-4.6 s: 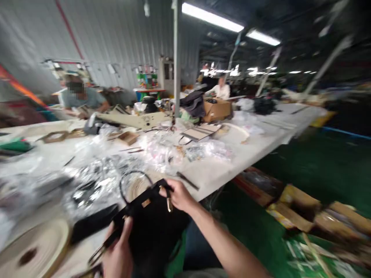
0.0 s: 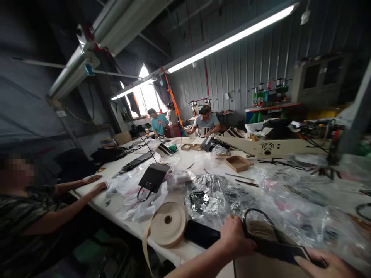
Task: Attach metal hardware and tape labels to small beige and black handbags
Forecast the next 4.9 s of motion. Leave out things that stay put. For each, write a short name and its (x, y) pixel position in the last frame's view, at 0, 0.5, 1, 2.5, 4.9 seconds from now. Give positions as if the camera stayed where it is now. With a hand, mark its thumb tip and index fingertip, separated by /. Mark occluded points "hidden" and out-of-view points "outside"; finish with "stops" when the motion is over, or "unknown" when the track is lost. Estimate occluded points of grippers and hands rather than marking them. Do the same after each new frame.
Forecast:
beige and black handbag: (272, 260) (269, 252) outside outside hidden
left hand: (264, 257)/(245, 230) (277, 270)/(254, 242) (269, 261)/(252, 243) (251, 254)/(253, 244) unknown

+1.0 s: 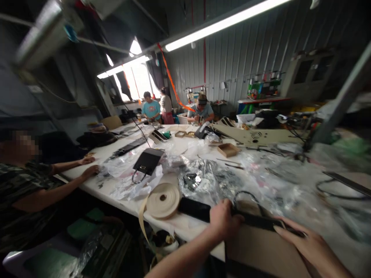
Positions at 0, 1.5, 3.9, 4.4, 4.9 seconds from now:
beige and black handbag: (260, 246) (260, 253) hidden hidden (254, 254)
left hand: (245, 219)/(232, 208) (231, 216)/(233, 209) unknown

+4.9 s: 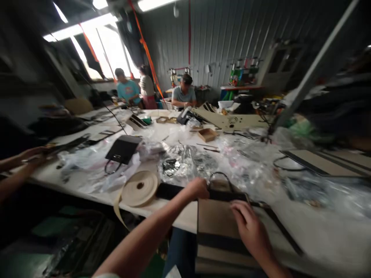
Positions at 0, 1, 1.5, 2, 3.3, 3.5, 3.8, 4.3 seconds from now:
beige and black handbag: (223, 230) (224, 227) (221, 220) (217, 213) (221, 208) (218, 209) (223, 230) (227, 227)

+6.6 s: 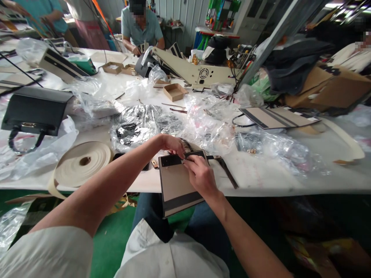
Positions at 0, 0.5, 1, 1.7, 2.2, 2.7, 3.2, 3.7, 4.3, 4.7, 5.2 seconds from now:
flat dark metal tool: (228, 172) (233, 171) (239, 170) (203, 148) (193, 147) (196, 155) (196, 153) (193, 156) (193, 148) (202, 152) (191, 157)
right hand: (188, 165)/(180, 162) (212, 160)/(211, 151) (234, 154)/(238, 152) (200, 134)/(201, 152) (188, 134)/(195, 150) (194, 145)/(198, 160) (192, 138)/(200, 157) (192, 140)/(198, 160) (186, 121)/(194, 139) (208, 123)/(209, 147) (194, 132)/(196, 153)

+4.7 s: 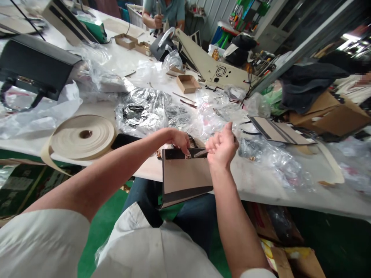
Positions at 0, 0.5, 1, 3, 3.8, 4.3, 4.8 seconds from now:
flat dark metal tool: (214, 148) (204, 150) (200, 144) (193, 147) (196, 161) (245, 167) (239, 167)
left hand: (188, 160)/(185, 153) (186, 160)/(185, 153) (186, 159)/(184, 153) (187, 158)/(183, 148) (188, 159)/(184, 151) (190, 159)/(184, 155) (205, 159)/(186, 157)
right hand: (228, 121)/(220, 145) (212, 127)/(207, 149) (205, 116)/(205, 140) (197, 118)/(199, 142) (205, 142)/(198, 161) (246, 141)/(249, 157) (213, 158)/(209, 147)

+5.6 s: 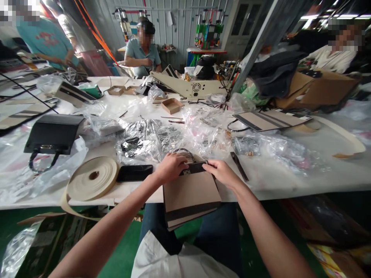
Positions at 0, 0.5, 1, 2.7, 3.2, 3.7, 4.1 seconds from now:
left hand: (187, 165)/(187, 166) (170, 176)/(171, 166) (168, 184)/(171, 165) (172, 176)/(172, 166) stops
right hand: (202, 165)/(207, 171) (202, 167)/(203, 164) (204, 167)/(204, 162) (210, 144)/(213, 141) unknown

